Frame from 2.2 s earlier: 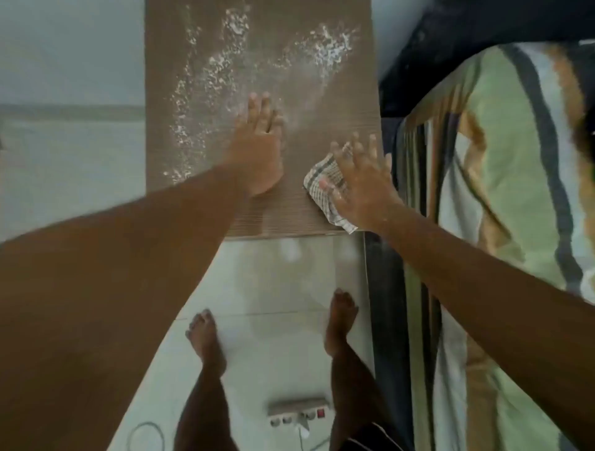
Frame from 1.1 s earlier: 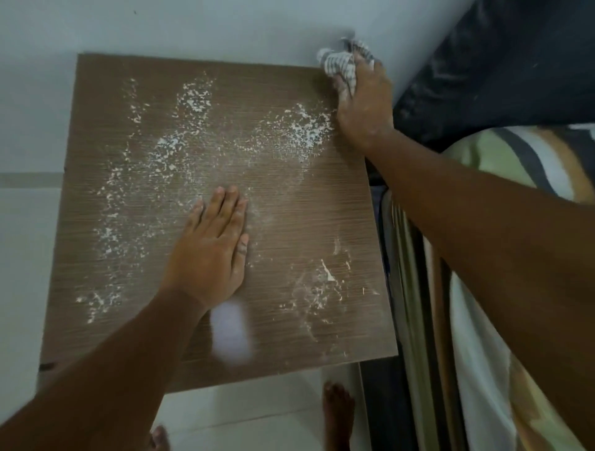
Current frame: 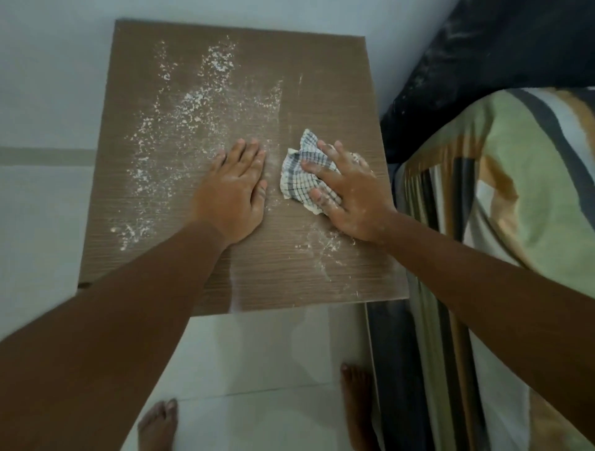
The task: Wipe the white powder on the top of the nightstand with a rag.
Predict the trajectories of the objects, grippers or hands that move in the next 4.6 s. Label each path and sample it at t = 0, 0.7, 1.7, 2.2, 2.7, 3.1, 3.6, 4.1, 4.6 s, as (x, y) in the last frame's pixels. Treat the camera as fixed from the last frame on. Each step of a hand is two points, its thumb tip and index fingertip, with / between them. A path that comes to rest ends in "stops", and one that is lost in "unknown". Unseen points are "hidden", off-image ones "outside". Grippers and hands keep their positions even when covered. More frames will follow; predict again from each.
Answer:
white checkered rag: (311, 173) (329, 296) (341, 51) (271, 50) (254, 155) (261, 223) (272, 287) (260, 317) (265, 31)
left hand: (264, 178)/(257, 149) (261, 179)/(259, 146) (217, 151)/(208, 127) (212, 152)/(204, 129) (215, 152)/(209, 124) (214, 152)/(208, 123) (213, 156)/(206, 125) (212, 152)/(205, 122) (139, 113)/(129, 84)
right hand: (314, 189)/(307, 165) (346, 316)/(323, 286) (330, 59)/(340, 48) (268, 64)/(272, 43) (253, 169)/(246, 149) (264, 239)/(254, 211) (275, 315)/(261, 277) (273, 330)/(254, 296) (261, 38)/(266, 22)

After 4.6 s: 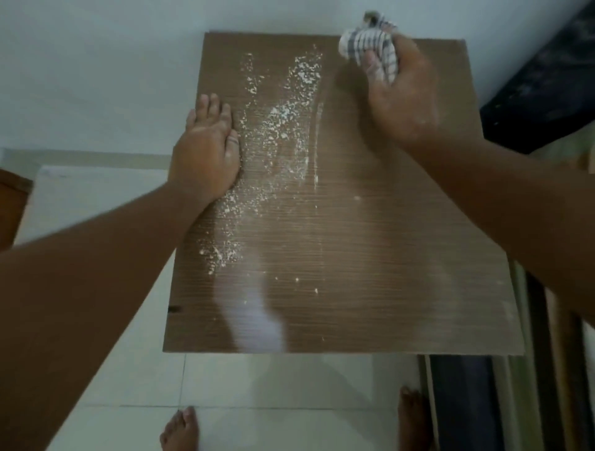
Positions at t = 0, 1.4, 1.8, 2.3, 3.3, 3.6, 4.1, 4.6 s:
white checkered rag: (372, 44) (277, 270) (283, 323) (268, 351) (214, 79) (209, 123) (202, 223) (204, 328)
left hand: (228, 131)/(219, 101) (224, 136)/(216, 103) (223, 135)/(214, 104) (203, 115)/(187, 97) (194, 124)/(200, 118) (189, 141)/(205, 142) (176, 223)/(203, 211) (173, 296)/(196, 265)
right hand: (369, 52)/(373, 33) (279, 291)/(267, 257) (293, 359)/(266, 321) (276, 368)/(252, 333) (217, 80)/(217, 54) (210, 128)/(203, 108) (206, 229)/(194, 206) (203, 344)/(194, 312)

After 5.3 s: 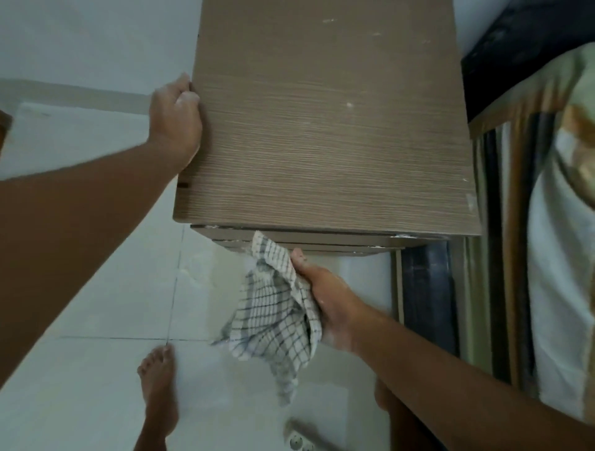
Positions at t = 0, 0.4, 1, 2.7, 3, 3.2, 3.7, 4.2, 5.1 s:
white checkered rag: (274, 314) (304, 204) (353, 109) (485, 151) (478, 117) (433, 86) (443, 196) (459, 116) outside
left hand: (190, 109)/(204, 113) (188, 102)/(202, 99) (190, 101)/(191, 88) unknown
right hand: (287, 256)/(258, 278) (309, 165)/(289, 170) (339, 131)/(341, 119) (497, 167)/(508, 143) (488, 122)/(490, 102) (432, 97)/(437, 76) (436, 222)/(446, 197) (466, 118)/(467, 96) outside

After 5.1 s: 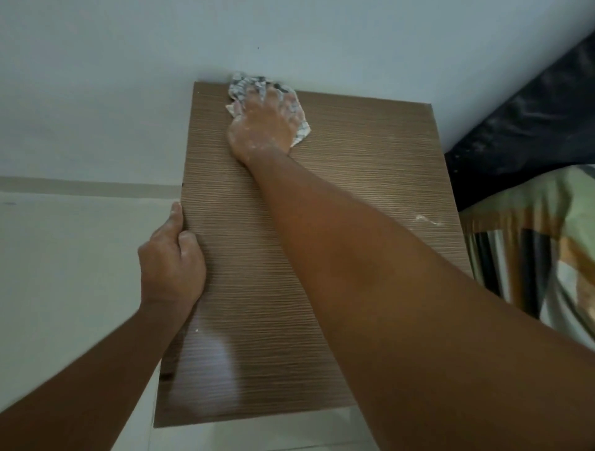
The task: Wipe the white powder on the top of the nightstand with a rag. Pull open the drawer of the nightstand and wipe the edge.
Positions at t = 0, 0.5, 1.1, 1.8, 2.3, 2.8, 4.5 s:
white checkered rag: (266, 100) (213, 160) (198, 342) (221, 421) outside outside (474, 391)
brown wood-grain drawer: (304, 385) (304, 385) (304, 385) (304, 385) (314, 395) (316, 438) (308, 423)
left hand: (180, 232)/(171, 205) (170, 231)/(183, 211) (151, 390)/(175, 383) (153, 405)/(158, 379) (178, 417)/(174, 375) outside/(169, 421) (142, 419)/(105, 396)
right hand: (240, 110)/(253, 91) (195, 177)/(187, 154) (189, 375)/(181, 338) (230, 424)/(207, 424) outside outside (477, 402)/(480, 380)

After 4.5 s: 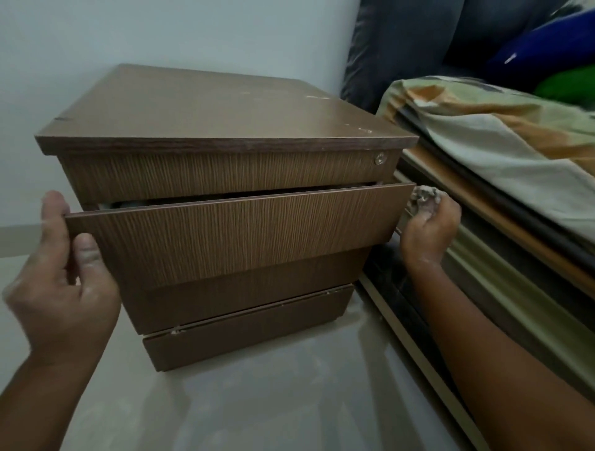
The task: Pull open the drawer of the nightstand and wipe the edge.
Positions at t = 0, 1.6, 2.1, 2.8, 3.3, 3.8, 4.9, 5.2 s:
white checkered rag: (425, 200) (260, 222) (306, 214) (367, 204) (179, 259) (166, 291) (390, 250) (366, 238)
brown wood-grain drawer: (260, 236) (250, 224) stops
brown wood-grain drawer: (256, 288) (256, 288) (256, 288) (247, 287) (266, 297) (264, 298) (256, 301) (249, 296)
left hand: (12, 250)/outside (103, 256)/(67, 201) unknown
right hand: (429, 199)/(424, 193) (239, 236)/(238, 209) unknown

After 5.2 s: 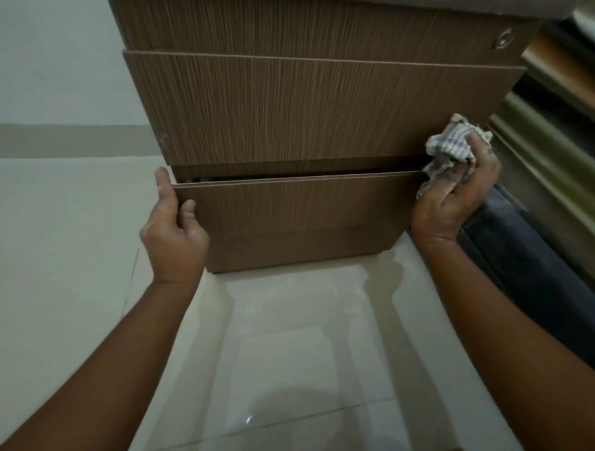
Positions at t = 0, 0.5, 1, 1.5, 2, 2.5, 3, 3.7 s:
white checkered rag: (454, 153) (243, 184) (245, 203) (360, 195) (432, 187) (394, 204) (292, 202) (229, 249)
brown wood-grain drawer: (305, 248) (305, 248) (305, 248) (305, 248) (305, 248) (303, 248) (307, 257) (307, 262)
left hand: (187, 206)/(161, 175) (179, 207)/(155, 163) (189, 223)/(166, 171) (197, 220)/(184, 171) (187, 219)/(161, 180) (206, 243)/(201, 237) (199, 255)/(200, 245) (195, 260)/(184, 229)
right hand: (462, 160)/(469, 138) (238, 195)/(242, 163) (247, 216)/(231, 194) (348, 210)/(359, 178) (413, 206)/(440, 189) (392, 211)/(412, 193) (294, 227)/(300, 197) (230, 268)/(225, 243)

